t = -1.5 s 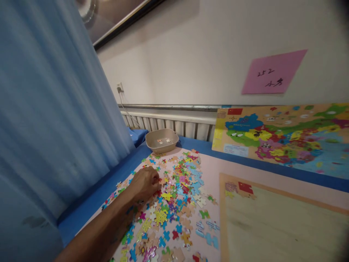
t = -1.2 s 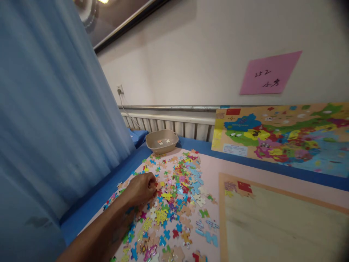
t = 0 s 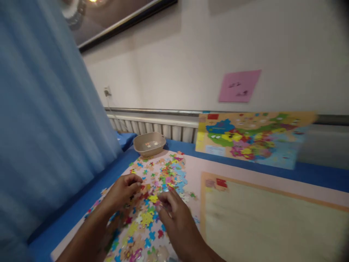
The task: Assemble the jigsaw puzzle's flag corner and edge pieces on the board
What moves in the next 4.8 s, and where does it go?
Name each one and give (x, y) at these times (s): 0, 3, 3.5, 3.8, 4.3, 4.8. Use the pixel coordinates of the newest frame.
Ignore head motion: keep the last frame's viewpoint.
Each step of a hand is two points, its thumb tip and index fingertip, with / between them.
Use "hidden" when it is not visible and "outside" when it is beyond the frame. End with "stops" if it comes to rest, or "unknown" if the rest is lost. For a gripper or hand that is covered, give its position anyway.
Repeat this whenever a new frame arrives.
red and tan flag puzzle piece: (179, 154) (181, 152) (193, 171) (212, 201) (214, 208) (209, 215)
left hand: (143, 185)/(141, 186) (182, 151)/(178, 150) (182, 167)/(175, 165) unknown

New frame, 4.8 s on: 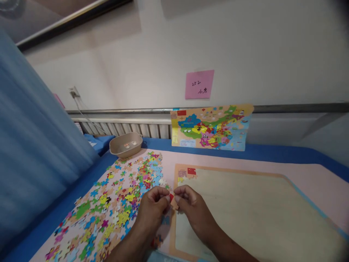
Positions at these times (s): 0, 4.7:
red and tan flag puzzle piece: (173, 201) (200, 171)
right hand: (174, 196)/(173, 194) (208, 172)/(203, 175)

